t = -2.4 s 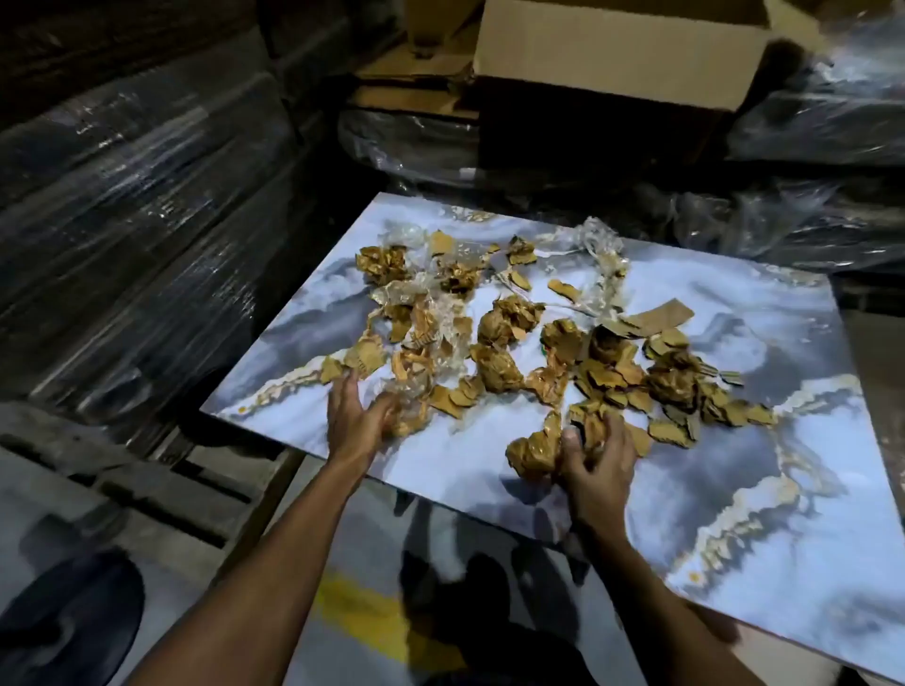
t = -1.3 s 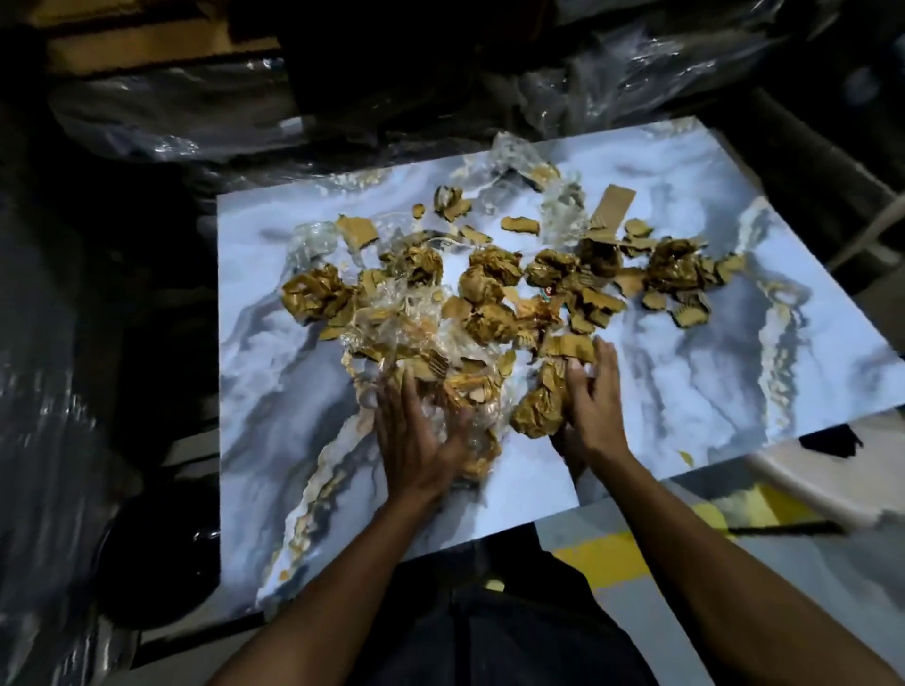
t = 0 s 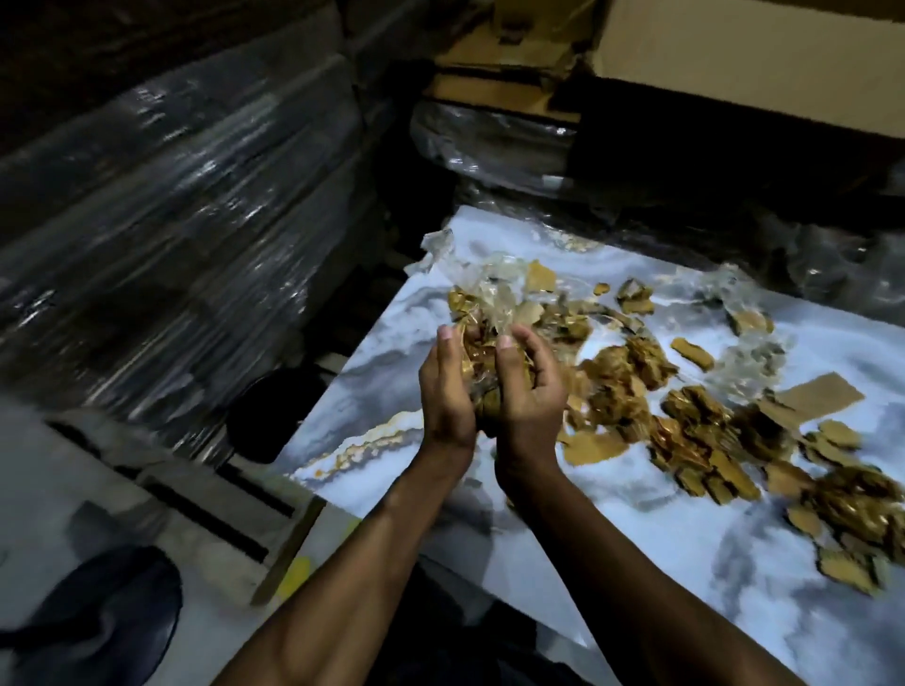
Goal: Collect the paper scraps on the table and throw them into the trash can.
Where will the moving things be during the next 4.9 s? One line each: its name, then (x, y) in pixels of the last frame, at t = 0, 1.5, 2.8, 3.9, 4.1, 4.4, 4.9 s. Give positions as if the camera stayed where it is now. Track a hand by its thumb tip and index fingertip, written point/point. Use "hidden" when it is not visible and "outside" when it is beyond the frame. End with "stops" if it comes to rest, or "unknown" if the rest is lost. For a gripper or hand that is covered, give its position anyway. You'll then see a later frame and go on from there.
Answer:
bunch of crumpled brown paper and clear plastic scraps: (485, 347) (297, 435) stops
large bunch of crumpled brown paper and tape scraps: (615, 382) hidden (587, 384) (616, 400) (610, 390) (611, 391) (606, 372)
left hand: (455, 323)/(494, 329) (223, 379)/(247, 380) (524, 287)/(504, 278) (609, 368)/(574, 356) (601, 349)/(603, 358) (588, 361)/(559, 341) (616, 366)/(603, 344)
right hand: (502, 336)/(505, 323) (292, 367)/(281, 386) (849, 379)/(842, 377) (683, 383)/(680, 376) (676, 376)/(650, 379) (711, 385)/(674, 395) (651, 380)/(648, 363)

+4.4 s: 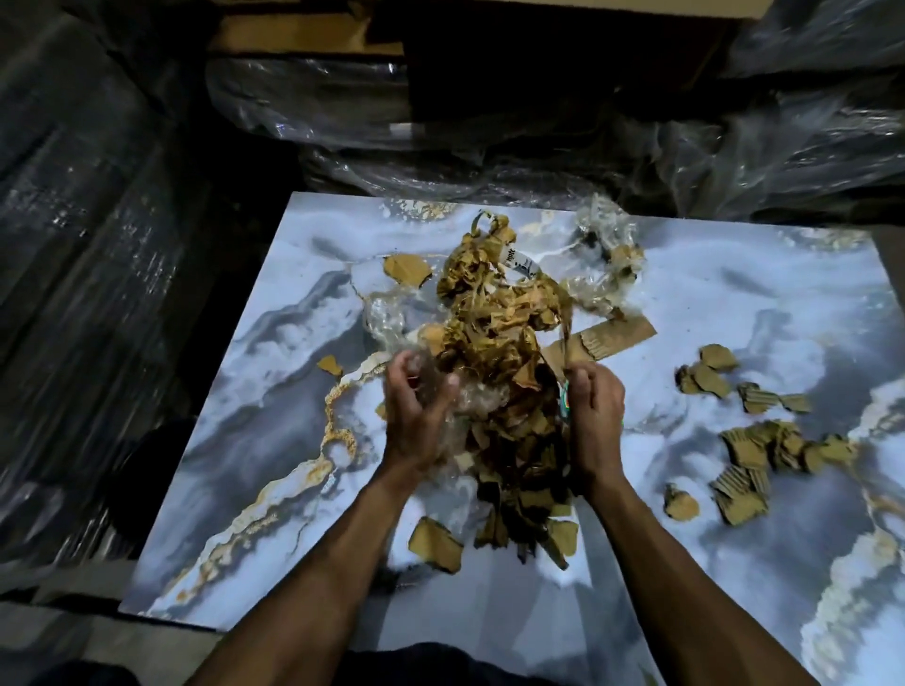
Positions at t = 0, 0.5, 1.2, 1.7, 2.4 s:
large bunch of crumpled brown paper and tape scraps: (502, 375) (492, 353) (468, 377) (383, 377) (111, 381)
left hand: (455, 371)/(424, 349) (483, 372)/(473, 337) (436, 348)/(440, 347) (330, 339)/(352, 330) (37, 336)/(145, 318)
right hand: (585, 365)/(560, 370) (525, 377)/(525, 345) (497, 362)/(491, 345) (414, 343)/(409, 308) (96, 339)/(136, 296)

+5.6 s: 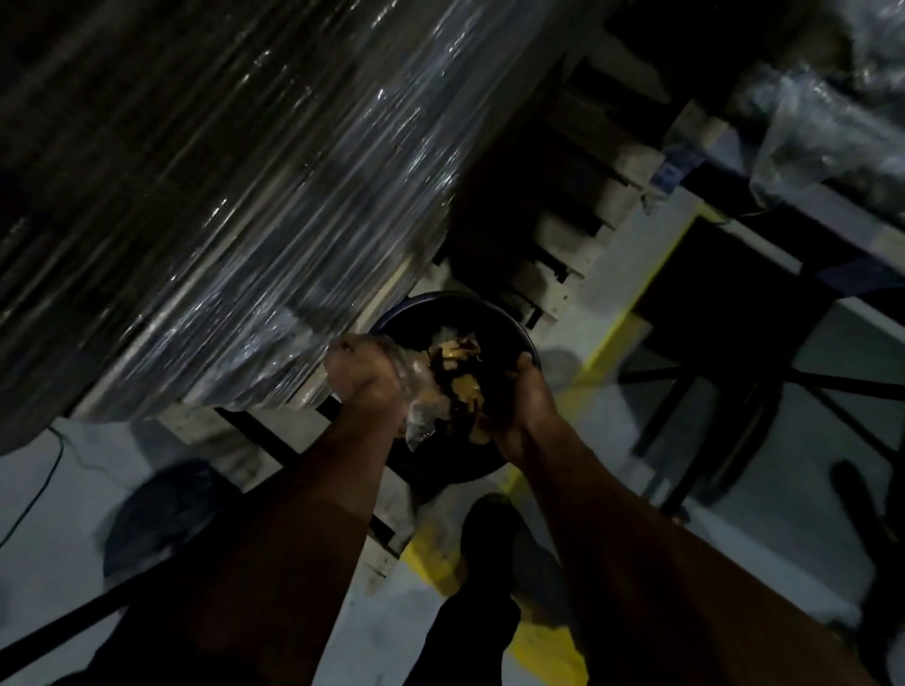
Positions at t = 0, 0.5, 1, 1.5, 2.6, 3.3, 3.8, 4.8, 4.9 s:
large bunch of crumpled brown paper and tape scraps: (445, 382) (457, 410) stops
left hand: (356, 342)/(366, 346) (399, 363)/(425, 367) outside unknown
right hand: (525, 356)/(479, 369) (549, 390)/(517, 402) unknown

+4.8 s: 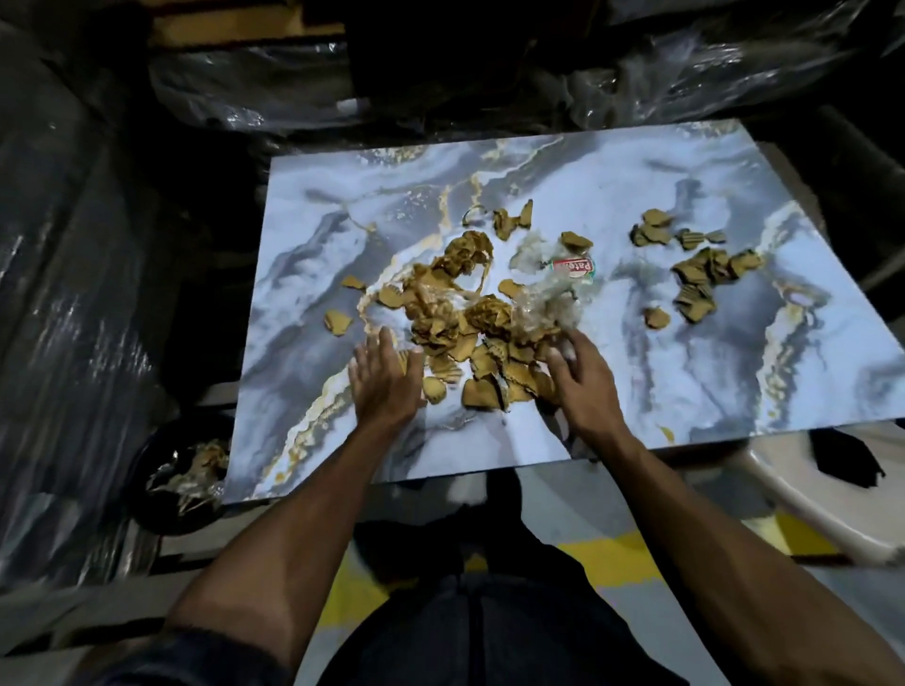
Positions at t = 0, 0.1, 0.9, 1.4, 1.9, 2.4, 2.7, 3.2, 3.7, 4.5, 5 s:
bunch of cardboard scraps and clear plastic film: (474, 318) (476, 322) (463, 343) (477, 336) (486, 335) (504, 337) (500, 328) (489, 296) (450, 235) (134, 361) (194, 458)
pile of torn brown cardboard pieces: (696, 269) (696, 269) (699, 259) (630, 278) (599, 288) (549, 353) (561, 362) stops
left hand: (414, 346)/(381, 329) (425, 341)/(393, 319) (390, 282)/(368, 274) (435, 256)/(421, 259) (416, 313)/(394, 311) (483, 286)/(448, 280) (495, 271)/(477, 270) (486, 231)/(468, 242) (435, 193)/(426, 184) (25, 347)/(55, 337) (138, 453)/(145, 444)
right hand: (551, 348)/(560, 328) (589, 349)/(594, 335) (683, 270)/(693, 262) (644, 242)/(640, 244) (610, 201)/(599, 206) (576, 273)/(568, 265) (527, 275)/(521, 260) (516, 247)/(497, 245) (483, 196)/(460, 181) (77, 329)/(86, 323) (143, 436)/(149, 439)

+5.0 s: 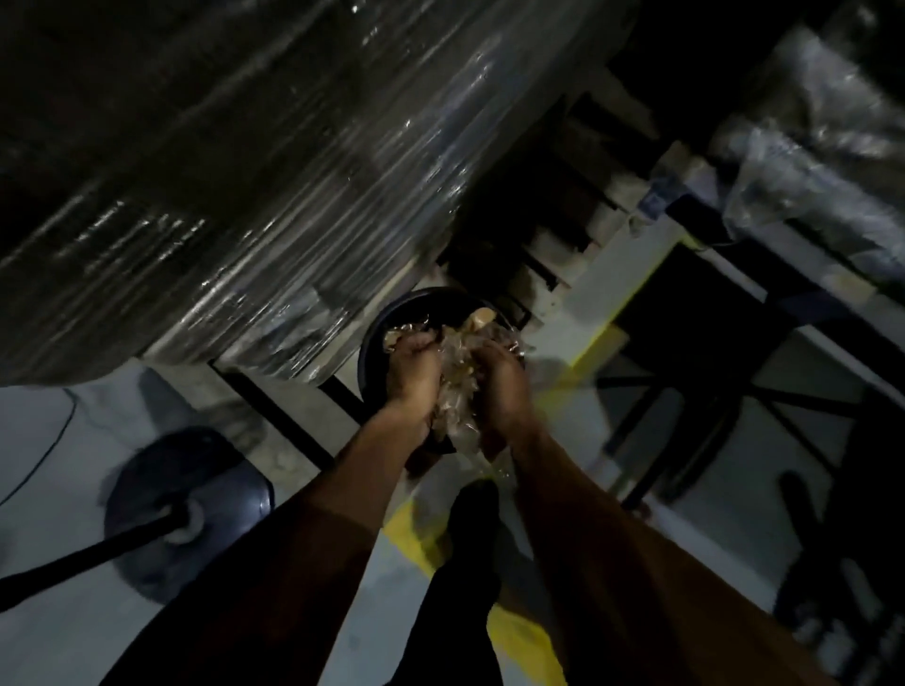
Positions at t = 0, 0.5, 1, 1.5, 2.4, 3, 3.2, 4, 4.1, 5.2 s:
bunch of cardboard scraps and clear plastic film: (458, 371) (444, 366) (443, 389) stops
left hand: (436, 351)/(449, 343) (389, 315)/(420, 333) (387, 392)/(402, 393) (368, 548)/(388, 545) unknown
right hand: (464, 345)/(458, 343) (516, 332)/(486, 338) (526, 406)/(523, 402) (524, 532)/(505, 511) unknown

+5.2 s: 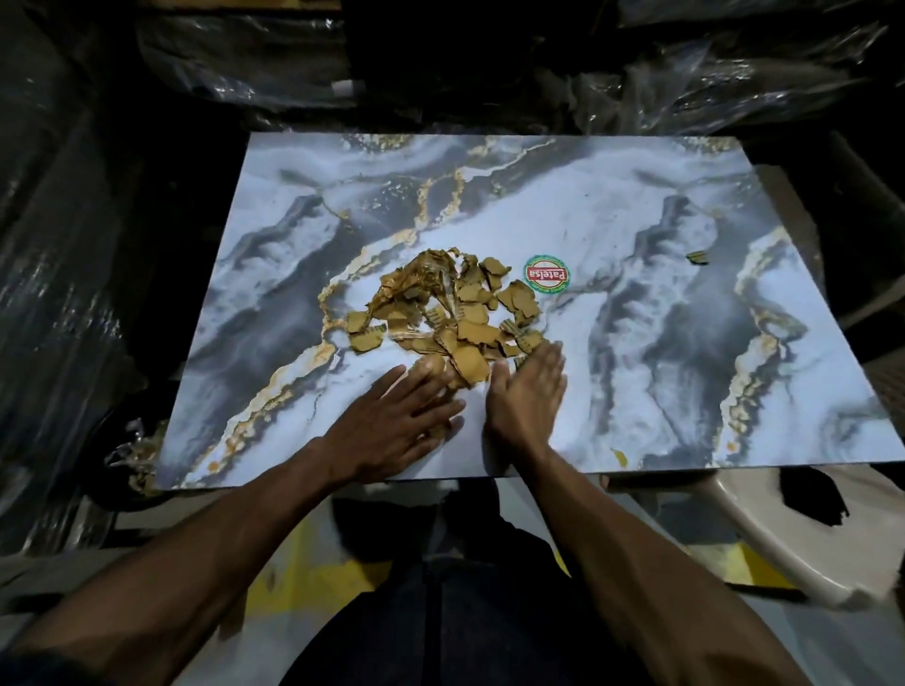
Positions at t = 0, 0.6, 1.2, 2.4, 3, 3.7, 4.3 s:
pile of torn brown cardboard pieces: (450, 318) (462, 307) (461, 309) (446, 317) (477, 328) (494, 321) (480, 325)
left hand: (436, 435)/(455, 396) (413, 351)/(391, 307) (394, 278)/(366, 268) (411, 238)/(425, 251) (461, 413)/(419, 338) (492, 341)/(465, 295) (466, 332)/(461, 275)
right hand: (507, 358)/(555, 340) (639, 276)/(670, 266) (512, 249)/(520, 236) (424, 233)/(424, 242) (539, 283)/(545, 281) (530, 302)/(519, 262) (495, 310)/(495, 293)

